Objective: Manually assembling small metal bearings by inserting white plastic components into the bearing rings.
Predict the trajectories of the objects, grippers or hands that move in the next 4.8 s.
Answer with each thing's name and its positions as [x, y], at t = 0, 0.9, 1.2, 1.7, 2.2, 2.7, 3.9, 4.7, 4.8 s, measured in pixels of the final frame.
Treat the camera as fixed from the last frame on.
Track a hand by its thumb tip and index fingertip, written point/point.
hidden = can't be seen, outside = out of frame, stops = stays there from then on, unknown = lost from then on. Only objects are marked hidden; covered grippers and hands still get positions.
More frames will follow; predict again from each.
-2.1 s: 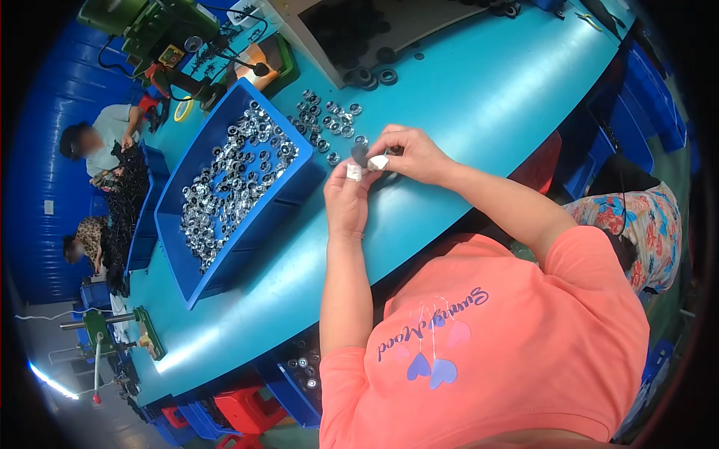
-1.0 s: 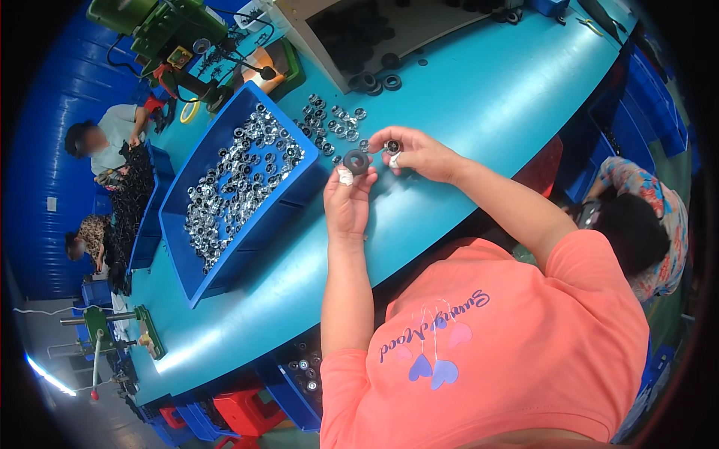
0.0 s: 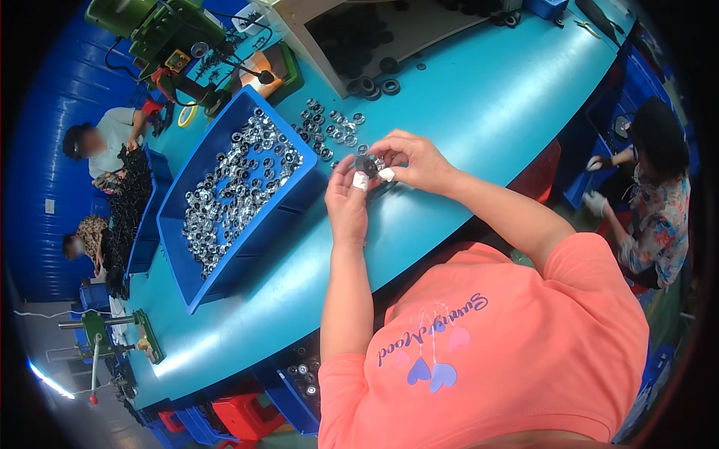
black rubber ring: [366, 166] [360, 174] [363, 177] [364, 170] [363, 171] [365, 166] [287, 364] hidden hidden
small metal bearing: [377, 165] [366, 176] [369, 180] [368, 172] [366, 169] [365, 166] [287, 363] hidden hidden
black rubber ring: [390, 86] [390, 86] [390, 86] [390, 86] [390, 86] [390, 86] [390, 86] [370, 124] [364, 158]
left hand: [364, 172]/[359, 158] [367, 172]/[363, 161] [367, 173]/[364, 164] [364, 172]/[363, 155] [364, 172]/[363, 155] [379, 175]/[358, 147] [303, 368]/[282, 357] [368, 183]/[366, 166] [360, 171]/[363, 158]
right hand: [386, 172]/[372, 156] [381, 183]/[364, 165] [383, 187]/[368, 171] [381, 175]/[368, 161] [380, 176]/[368, 166] [381, 167]/[367, 159] [378, 158]/[370, 142] [387, 135]/[381, 127] [384, 162]/[375, 154]

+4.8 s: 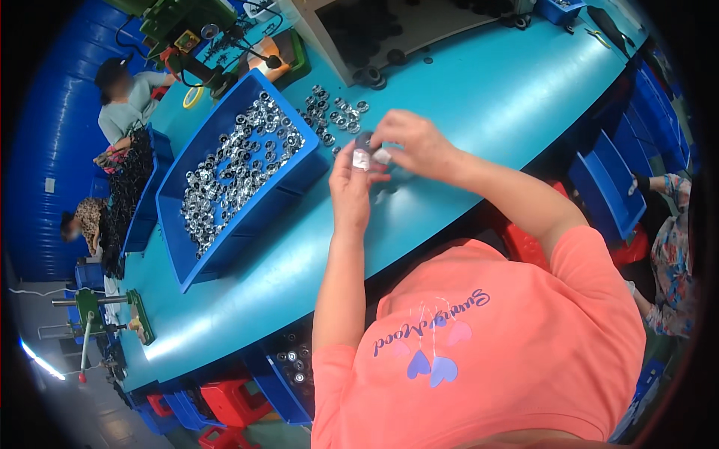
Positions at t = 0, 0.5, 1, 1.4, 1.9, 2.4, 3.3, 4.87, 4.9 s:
black rubber ring: [366, 143] [364, 157] [371, 156] [352, 162] [350, 165] [351, 163] [354, 160] [365, 157] [365, 157]
small metal bearing: [365, 137] [365, 137] [365, 137] [365, 137] [369, 143] [377, 136] [380, 151] [373, 155] [373, 156]
left hand: [361, 156]/[365, 144] [351, 164]/[365, 161] [362, 164]/[366, 154] [338, 165]/[351, 149] [331, 168]/[349, 148] [337, 169]/[348, 146] [345, 167]/[352, 151] [359, 166]/[359, 150] [359, 166]/[360, 149]
right hand: [386, 149]/[377, 141] [378, 170]/[370, 146] [379, 169]/[368, 148] [380, 151]/[367, 131] [377, 154]/[368, 136] [381, 151]/[370, 135] [379, 165]/[369, 156] [382, 163]/[369, 147] [382, 164]/[370, 148]

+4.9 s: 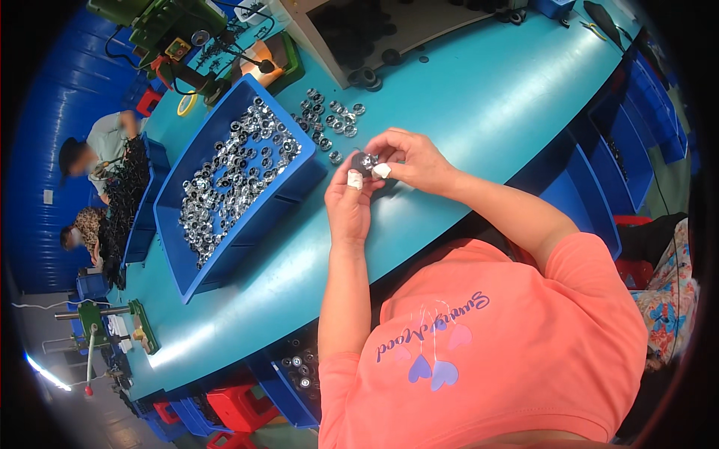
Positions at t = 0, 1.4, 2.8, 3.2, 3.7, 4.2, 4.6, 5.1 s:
small metal bearing: [371, 161] hidden [362, 176] [371, 166] [376, 164] [376, 167] [374, 170] [369, 174]
left hand: [357, 171]/[357, 154] [360, 172]/[349, 155] [356, 170]/[360, 161] [377, 179]/[362, 154] [381, 180]/[367, 153] [387, 180]/[373, 152] [384, 177]/[365, 156] [379, 179]/[360, 163]
right hand: [381, 168]/[367, 152] [368, 177]/[360, 168] [369, 176]/[363, 176] [372, 165]/[366, 164] [375, 164]/[370, 168] [377, 155]/[369, 158] [375, 156]/[364, 158] [375, 178]/[364, 166]

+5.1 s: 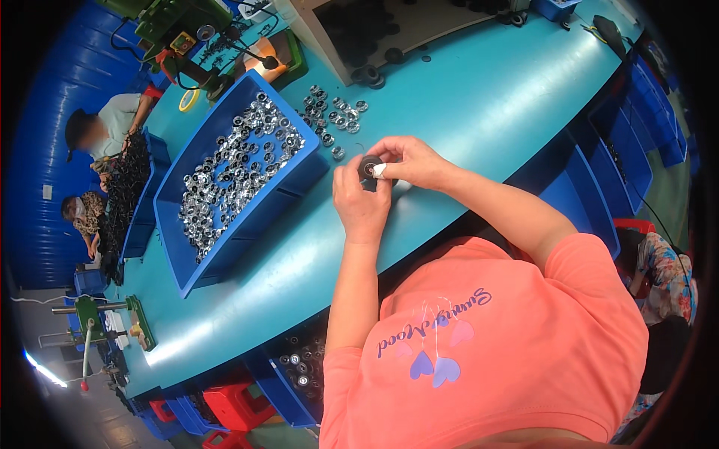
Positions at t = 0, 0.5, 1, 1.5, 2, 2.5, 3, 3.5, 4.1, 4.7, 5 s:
black rubber ring: [371, 168] [286, 325] hidden hidden hidden hidden hidden hidden hidden hidden hidden
small metal bearing: [371, 169] [286, 325] hidden hidden hidden hidden hidden hidden hidden hidden hidden
black rubber ring: [393, 55] [393, 55] [375, 66] [358, 149] [358, 151] [364, 150] [352, 155] [350, 157] [358, 155] [364, 155] [366, 155]
small metal bearing: [362, 106] [362, 106] [362, 106] [362, 106] [362, 106] [362, 106] [362, 106] [369, 105] [372, 147] [371, 155] [372, 155]
left hand: [381, 174]/[363, 158] [299, 336]/[278, 322] [325, 287]/[308, 267] [355, 158]/[364, 149] [350, 160]/[363, 157] [361, 162]/[362, 154] [348, 165]/[353, 156] [343, 166]/[348, 156] [351, 165]/[355, 155] [361, 163]/[361, 157] [363, 163]/[362, 157]
right hand: [377, 173]/[366, 161] [409, 73]/[409, 60] [383, 83]/[384, 59] [375, 154]/[358, 131] [368, 156]/[363, 154] [373, 165]/[374, 154] [367, 150]/[361, 141] [373, 117]/[367, 102] [380, 154]/[364, 140] stops

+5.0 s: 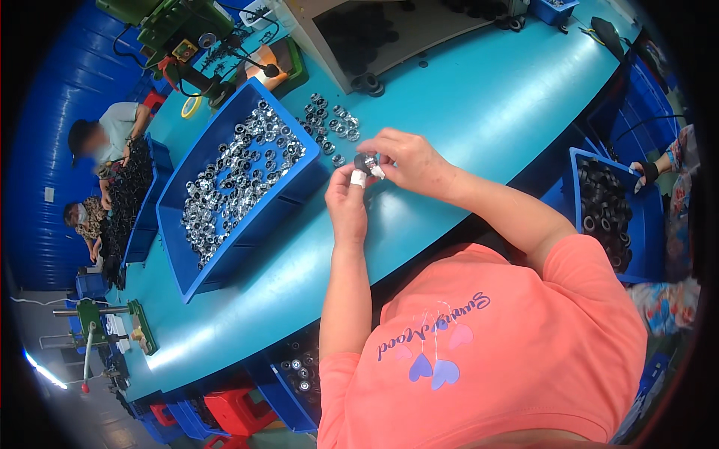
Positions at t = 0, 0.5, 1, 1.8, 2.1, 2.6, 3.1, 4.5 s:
black rubber ring: [366, 163] [362, 174] [376, 169] [388, 187] [369, 175] [371, 159] [392, 173] [382, 170]
small metal bearing: [372, 163] [375, 167] [377, 170] [386, 182] [363, 169] [369, 161] [392, 175] hidden
left hand: [363, 170]/[363, 164] [359, 173]/[356, 164] [373, 173]/[369, 164] [385, 190]/[380, 178] [369, 175]/[370, 168] [365, 162]/[369, 150] [393, 171]/[390, 159] [376, 168]/[377, 154]
right hand: [384, 163]/[363, 150] [374, 181]/[358, 162] [374, 75]/[376, 60] [354, 18]/[359, 5] [354, 37]/[355, 21] [383, 167]/[373, 152] [403, 178]/[397, 161] [392, 166]/[383, 159]

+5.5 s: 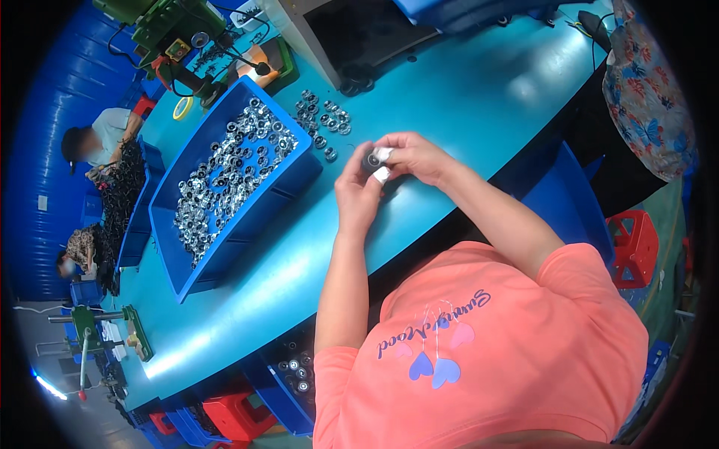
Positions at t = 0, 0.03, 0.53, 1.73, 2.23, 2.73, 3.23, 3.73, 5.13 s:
pile of black rubber rings: hidden hidden hidden [431, 42] [395, 27] [396, 16] [418, 16] [427, 26] [447, 24]
left hand: [383, 171]/[370, 143] [385, 171]/[371, 143] [388, 172]/[375, 147] [319, 308]/[309, 287] [410, 171]/[415, 160] [410, 167]/[414, 156] [408, 173]/[414, 161] [407, 171]/[411, 160] [406, 165]/[409, 156]
right hand: [377, 153]/[373, 155] [379, 150]/[374, 155] [379, 150]/[375, 158] [417, 76]/[423, 42] [390, 40]/[404, 18] [359, 35]/[368, 6] [372, 17]/[383, 3] [412, 14]/[420, 1] [482, 42]/[502, 24]

